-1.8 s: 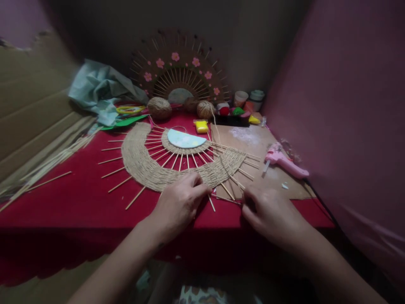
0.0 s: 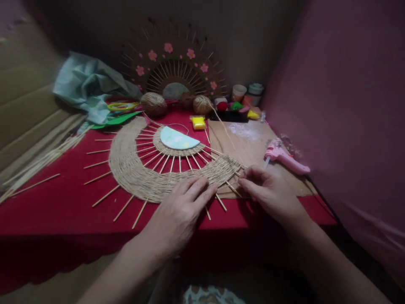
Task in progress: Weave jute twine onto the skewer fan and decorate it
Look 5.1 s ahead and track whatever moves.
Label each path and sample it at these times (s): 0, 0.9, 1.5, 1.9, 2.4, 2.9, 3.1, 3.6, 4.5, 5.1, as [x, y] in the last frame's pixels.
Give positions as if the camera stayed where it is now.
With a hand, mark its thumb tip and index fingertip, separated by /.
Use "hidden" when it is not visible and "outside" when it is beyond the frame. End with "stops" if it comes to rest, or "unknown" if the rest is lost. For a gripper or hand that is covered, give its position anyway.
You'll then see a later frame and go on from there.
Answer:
woven jute skewer fan: [170, 164] [169, 164] [170, 163] [168, 163] [167, 163] [167, 164] [167, 164] [168, 163] [169, 160] [169, 152]
jute twine strand: [227, 137] [217, 150] [234, 137] [235, 144] [233, 144] [233, 143] [227, 143] [222, 140] [231, 133] [233, 131]
left hand: [202, 202]/[217, 187] [203, 200]/[220, 191] [214, 188]/[229, 177] [214, 189]/[230, 175] [212, 189]/[230, 174] [213, 190]/[229, 175] [213, 188]/[229, 174] [211, 184]/[223, 178] [239, 160]/[239, 161] [244, 162]/[243, 167]
right hand: [240, 180]/[239, 186] [243, 175]/[241, 180] [254, 165]/[250, 167] [261, 172]/[259, 176] [261, 170]/[257, 174] [258, 166]/[256, 169] [252, 159]/[247, 161] [246, 158]/[241, 161] [249, 158]/[245, 161] [250, 157]/[244, 159]

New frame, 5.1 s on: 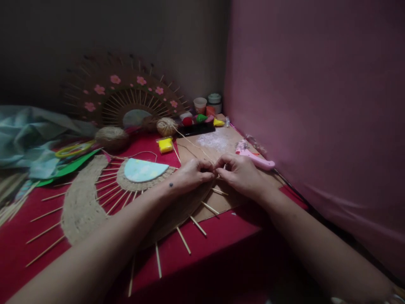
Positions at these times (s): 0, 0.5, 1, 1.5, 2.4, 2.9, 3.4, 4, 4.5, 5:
woven jute skewer fan: [132, 193] [128, 197] [132, 196] [133, 197] [135, 199] [136, 200] [135, 201] stops
pink hot glue gun: [253, 157] [247, 156] [263, 168] [282, 179] [262, 192] [258, 189] [261, 190] [262, 188] [266, 179] [270, 171]
jute twine strand: [196, 149] [194, 146] [191, 146] [187, 145] [188, 147] [186, 146] [185, 147] [185, 148] [185, 149] [185, 145]
right hand: [218, 171]/[214, 174] [259, 166]/[251, 152] [256, 182]/[246, 162] [273, 204]/[266, 192] [265, 215]/[257, 202] [259, 210]/[252, 196] [260, 212]/[253, 199] [261, 213]/[253, 194] unknown

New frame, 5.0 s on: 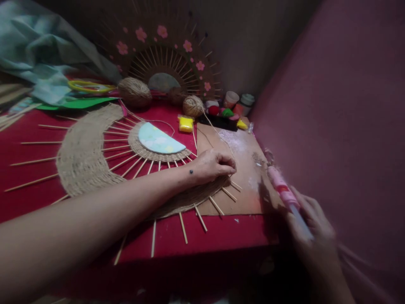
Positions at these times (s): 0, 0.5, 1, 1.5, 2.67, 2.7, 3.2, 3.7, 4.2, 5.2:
woven jute skewer fan: [142, 167] [143, 166] [148, 166] [158, 165] stops
pink hot glue gun: [283, 193] [270, 184] [287, 191] stops
jute twine strand: [214, 133] [215, 132] [219, 139] [216, 155] [218, 154] stops
left hand: [235, 172]/[234, 175] [238, 176]/[236, 177] [238, 181]/[235, 183] [230, 190]/[227, 192] [229, 189]/[227, 193] [229, 189]/[227, 193] [229, 190]/[226, 194] [228, 190]/[227, 195] [228, 190]/[225, 195] [228, 190]/[228, 187]
right hand: [286, 209]/[287, 189] [275, 192]/[264, 181] [236, 173]/[231, 175] [235, 177]/[227, 175] [234, 178]/[232, 177] [235, 178]/[232, 178] [235, 180]/[233, 180] [245, 173]/[237, 173] [244, 186]/[230, 185] [241, 186]/[230, 186]

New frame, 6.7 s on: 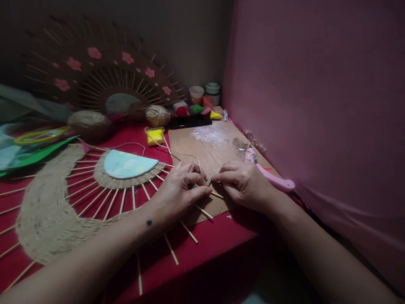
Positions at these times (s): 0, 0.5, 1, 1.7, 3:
right hand: [222, 180]/[215, 190] [220, 181]/[215, 190] [221, 182]/[217, 191] [219, 175]/[213, 176] [215, 174]/[218, 182]

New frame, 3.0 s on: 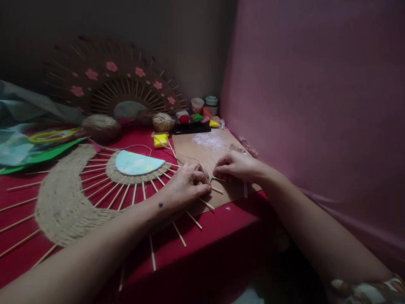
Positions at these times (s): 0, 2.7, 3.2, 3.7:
woven jute skewer fan: [128, 191] [135, 196] stops
right hand: [215, 173]/[218, 180] [216, 144]/[221, 154] [201, 180]/[207, 177] [206, 170]/[207, 174]

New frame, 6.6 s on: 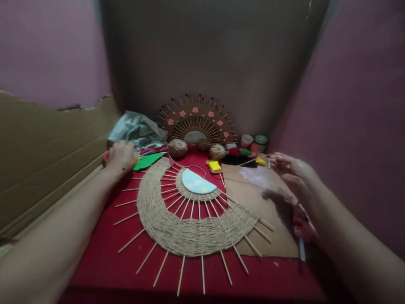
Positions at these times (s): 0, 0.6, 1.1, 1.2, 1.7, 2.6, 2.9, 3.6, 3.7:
woven jute skewer fan: [192, 209] [192, 209] [192, 209] [192, 209] [192, 209] [195, 225] [211, 233] [236, 137] [235, 137]
red and yellow scissors: [120, 157] [111, 157] [113, 160] stops
jute twine strand: [248, 162] [228, 155] [204, 140] [200, 144] [208, 129] hidden hidden hidden hidden
left hand: [136, 151]/[134, 147] [143, 154]/[144, 152] [151, 157]/[152, 155] [152, 157]/[154, 156] [146, 158]/[149, 158] [147, 180]/[141, 187] [134, 162]/[137, 160] [175, 195]/[174, 188] [171, 200]/[170, 189]
right hand: [279, 154]/[277, 152] [234, 138]/[235, 133] [196, 119]/[194, 112] [191, 122]/[189, 115] [202, 105]/[202, 105] [197, 196]/[201, 199] [217, 198]/[216, 196] [236, 157]/[243, 160] [234, 160]/[239, 161]

